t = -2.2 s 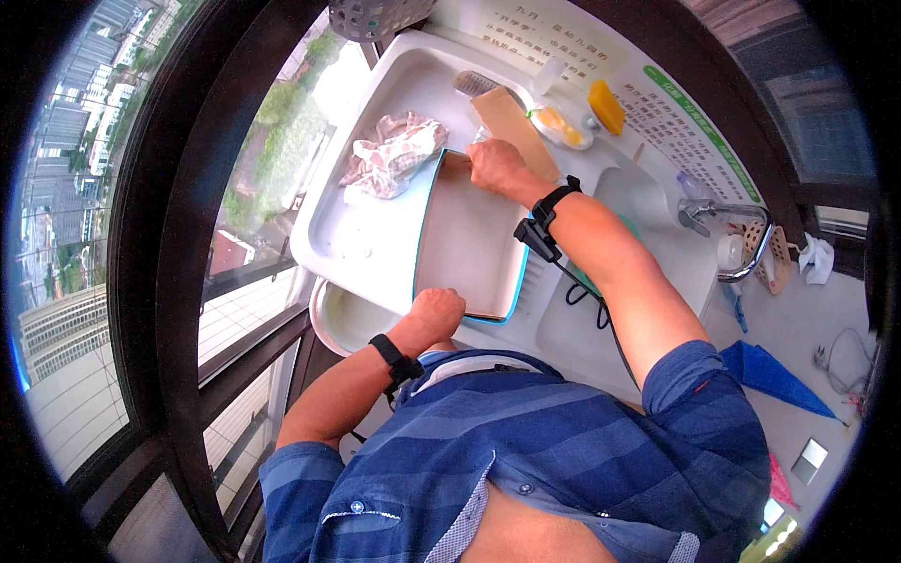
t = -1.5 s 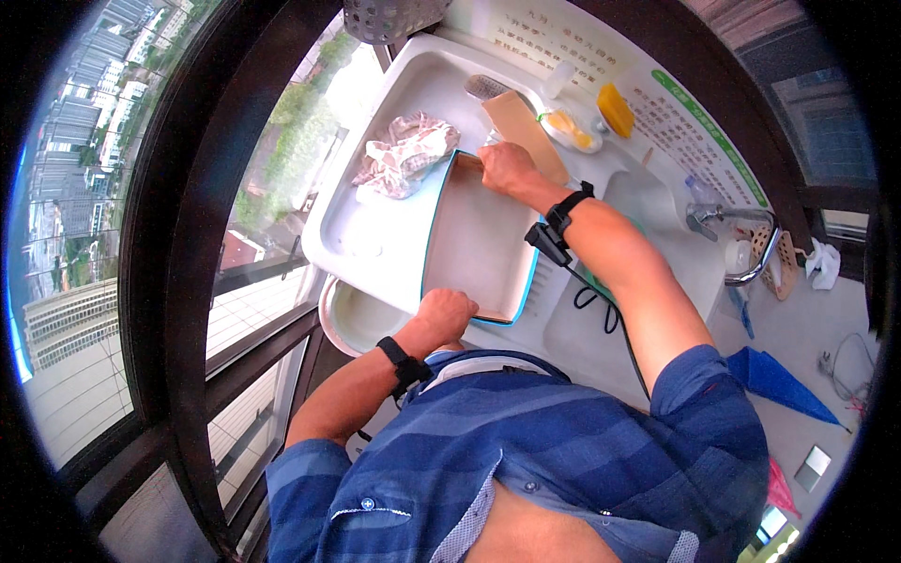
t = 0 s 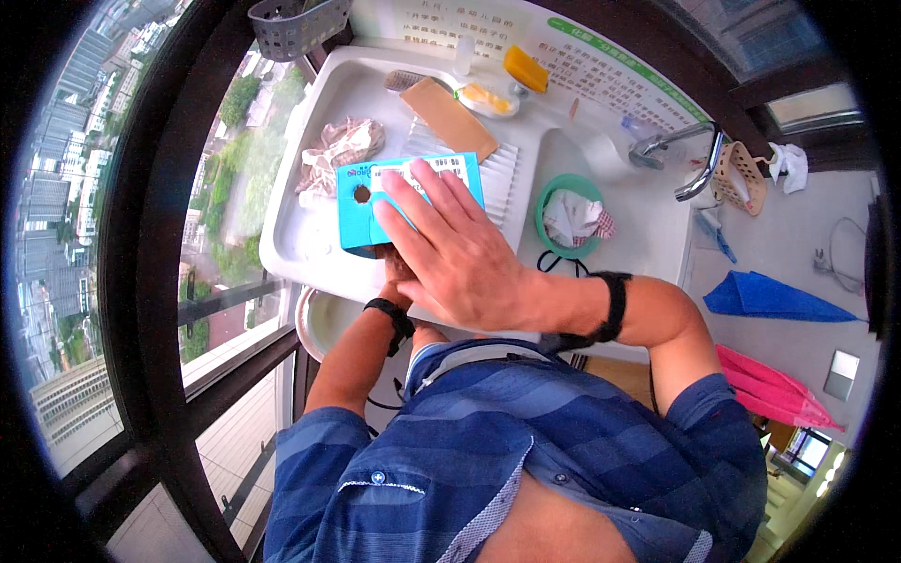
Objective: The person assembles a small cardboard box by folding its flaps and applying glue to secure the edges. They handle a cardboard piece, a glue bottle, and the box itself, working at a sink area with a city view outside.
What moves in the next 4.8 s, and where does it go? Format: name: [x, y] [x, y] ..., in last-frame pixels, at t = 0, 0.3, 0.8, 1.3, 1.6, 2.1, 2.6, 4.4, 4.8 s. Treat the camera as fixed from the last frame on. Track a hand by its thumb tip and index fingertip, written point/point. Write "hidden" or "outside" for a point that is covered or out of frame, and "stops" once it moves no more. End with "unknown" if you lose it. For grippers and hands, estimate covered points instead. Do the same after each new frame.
blue cardboard box: [401, 207] [406, 208] [403, 209] [399, 209] [395, 210] [395, 217] [401, 225] stops
left hand: [446, 255]/[430, 217] [448, 266]/[433, 229] [440, 260]/[437, 229] [417, 254]/[433, 239] [409, 255]/[422, 241] [412, 258]/[420, 244] [408, 267]/[405, 248] stops
right hand: [412, 279]/[389, 207] [474, 326]/[451, 294] [442, 276]/[433, 237] [448, 284]/[436, 258] [433, 260]/[418, 246] [425, 245]/[417, 231] [415, 252]/[413, 240] [425, 247]/[414, 235] [423, 249]/[415, 239]

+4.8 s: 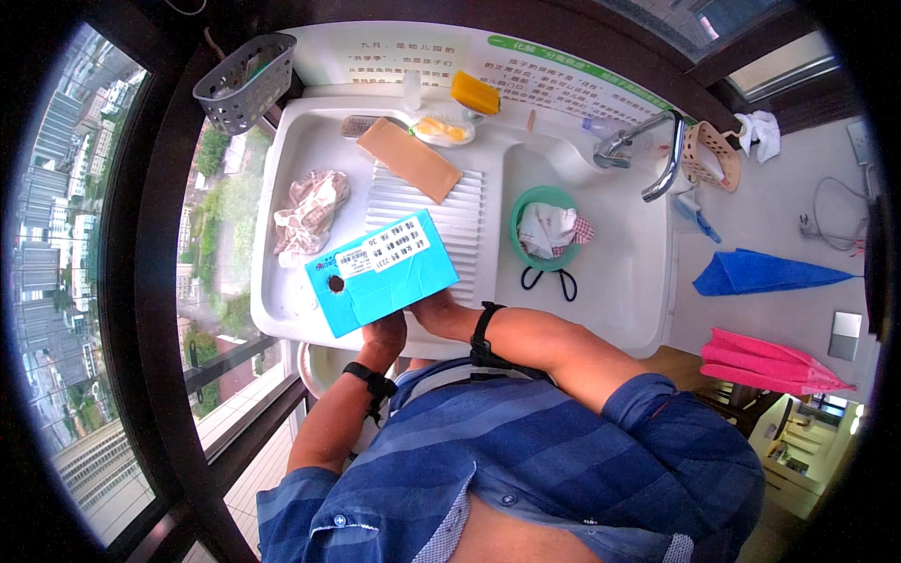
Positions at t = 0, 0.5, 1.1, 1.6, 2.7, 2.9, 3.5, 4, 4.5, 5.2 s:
blue cardboard box: [381, 273] [382, 273] [389, 258] [392, 252] [399, 278] [400, 281] [390, 287] stops
small brown cardboard insert: hidden hidden hidden hidden [384, 328] [368, 329] [443, 264] [458, 260] stops
left hand: [397, 307]/[389, 286] [401, 308]/[392, 287] [407, 304]/[406, 281] [410, 308]/[400, 281] [379, 286]/[359, 276] [364, 289]/[355, 291] [430, 242]/[428, 251] [437, 243]/[445, 238] [433, 255]/[434, 248] [324, 298]/[292, 294]
right hand: [405, 289]/[395, 280] [402, 287]/[396, 281] [428, 315]/[423, 302] [441, 256]/[441, 226] [444, 295]/[435, 309] [444, 297]/[435, 316] [481, 257]/[481, 250] [447, 255]/[459, 251] [453, 250]/[461, 250] [452, 248]/[458, 249]

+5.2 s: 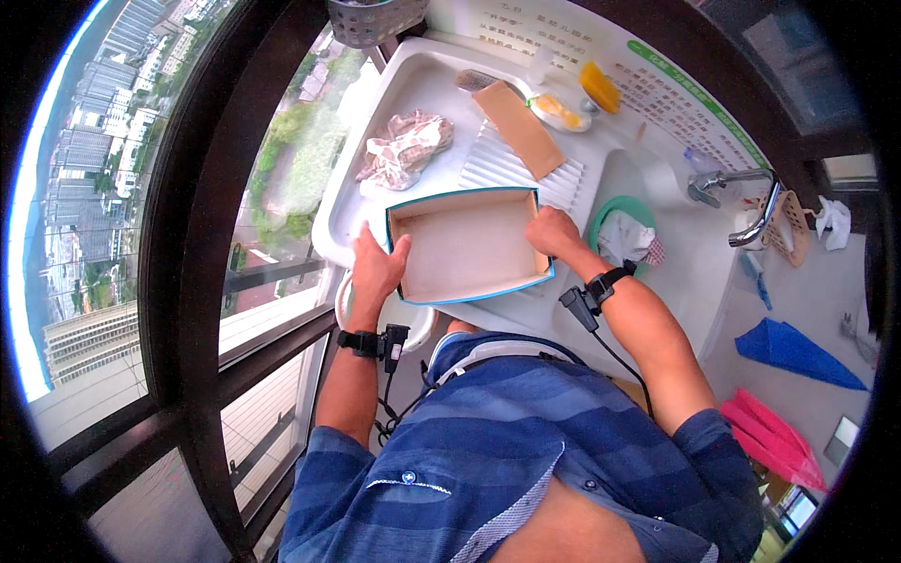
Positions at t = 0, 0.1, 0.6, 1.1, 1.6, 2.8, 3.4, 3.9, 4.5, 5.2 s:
left hand: [399, 236]/[365, 223] [403, 241]/[380, 234] [397, 242]/[391, 247] [396, 240]/[391, 248] [398, 240]/[391, 246] [398, 240]/[392, 247] [477, 241]/[484, 231] [540, 253]/[524, 205] [541, 252]/[533, 221] [535, 250]/[534, 242]

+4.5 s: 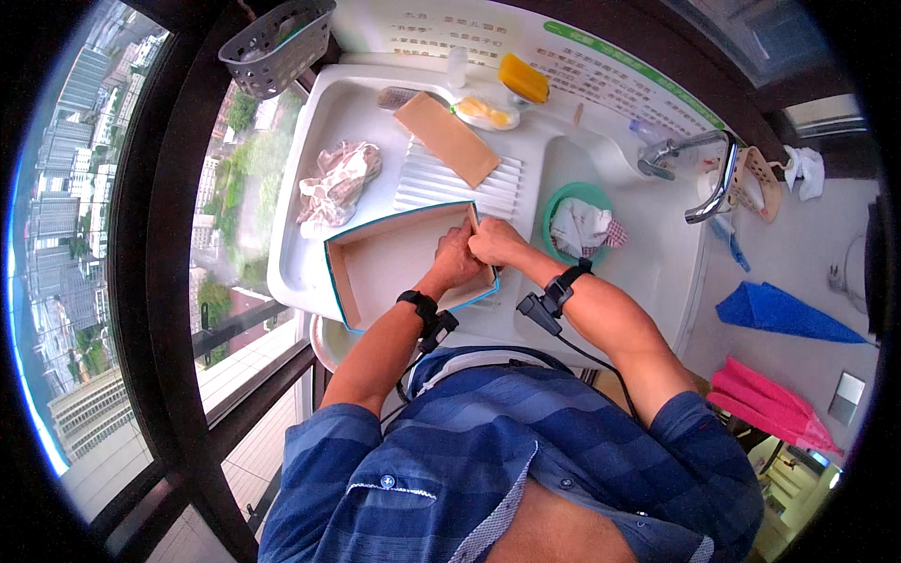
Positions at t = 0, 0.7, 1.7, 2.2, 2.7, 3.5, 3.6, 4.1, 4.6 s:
small brown cardboard insert: [479, 239] [479, 240] [481, 244] [481, 251] [479, 252] [476, 255] stops
left hand: [491, 260]/[477, 230] [484, 260]/[482, 251] [482, 261]/[477, 250] [475, 260]/[471, 242] [472, 252]/[468, 243] [469, 238]/[469, 233] [466, 231]/[466, 232] [469, 220]/[475, 230] [474, 225]/[476, 233]
right hand: [478, 243]/[483, 243] [475, 240]/[484, 243] [470, 235]/[487, 242] [468, 229]/[491, 233] [485, 239]/[495, 255] [489, 225]/[486, 250] [495, 211]/[484, 234] [478, 210]/[471, 230] [480, 209]/[473, 229]

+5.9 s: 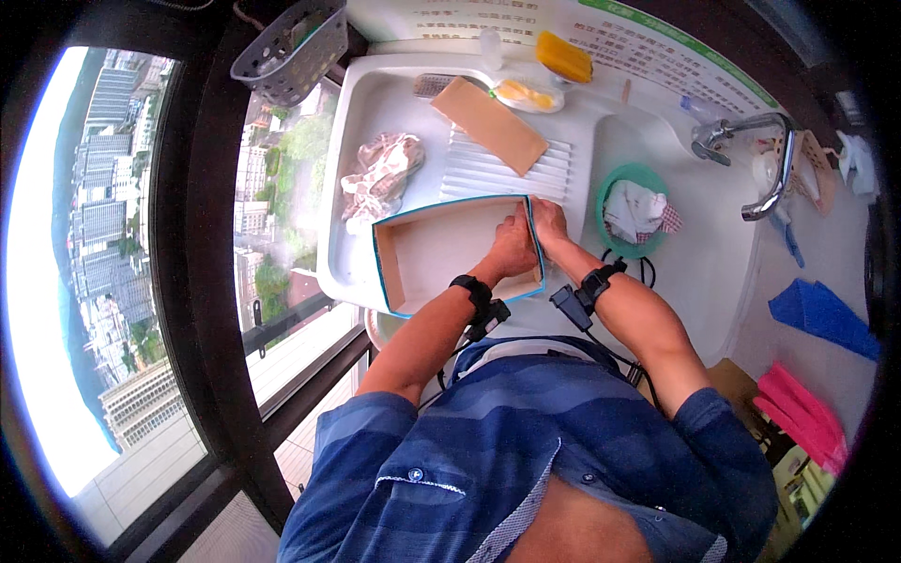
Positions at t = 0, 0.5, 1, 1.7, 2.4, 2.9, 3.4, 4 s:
blue cardboard box: [458, 255] [460, 255] [470, 240] stops
small brown cardboard insert: [531, 245] [534, 236] [543, 230] [545, 232] [534, 231] stops
left hand: [538, 248]/[530, 205] [542, 247]/[529, 205] [545, 246]/[539, 223] [401, 254]/[402, 261] [395, 233]/[392, 236] stops
right hand: [530, 195]/[527, 212] [534, 205]/[532, 222] [539, 220]/[549, 220] [545, 228]/[551, 228] [533, 224]/[537, 222] stops

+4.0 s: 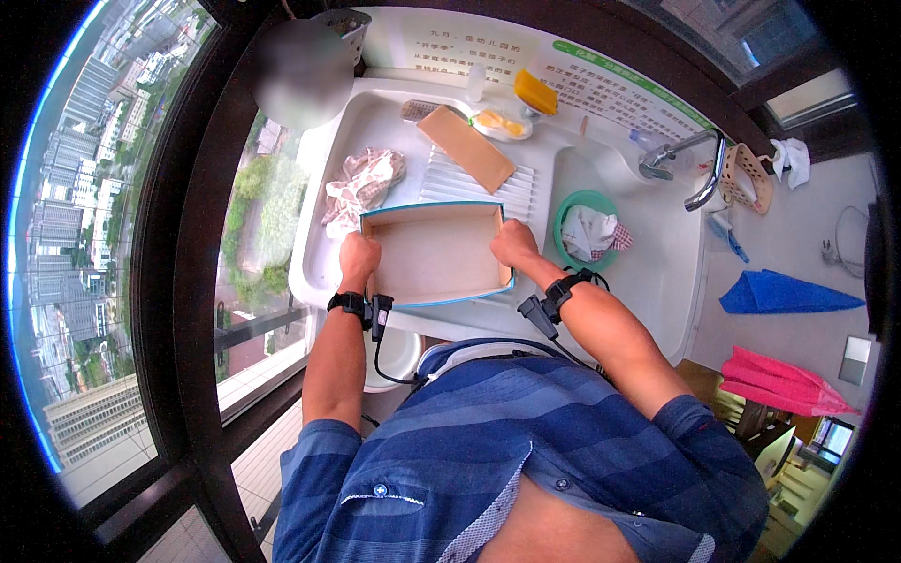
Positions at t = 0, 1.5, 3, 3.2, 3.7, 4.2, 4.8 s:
left hand: [370, 241]/[364, 244] [374, 243]/[371, 248] [375, 240]/[375, 245] [375, 242]/[368, 244] [400, 238]/[390, 220] [506, 255]/[505, 235] [505, 264]/[509, 234]
right hand: [499, 241]/[503, 239] [498, 241]/[502, 239] [500, 237]/[502, 233] [501, 240]/[504, 237] [494, 242]/[502, 240] [486, 225]/[484, 247] [511, 228]/[492, 238]

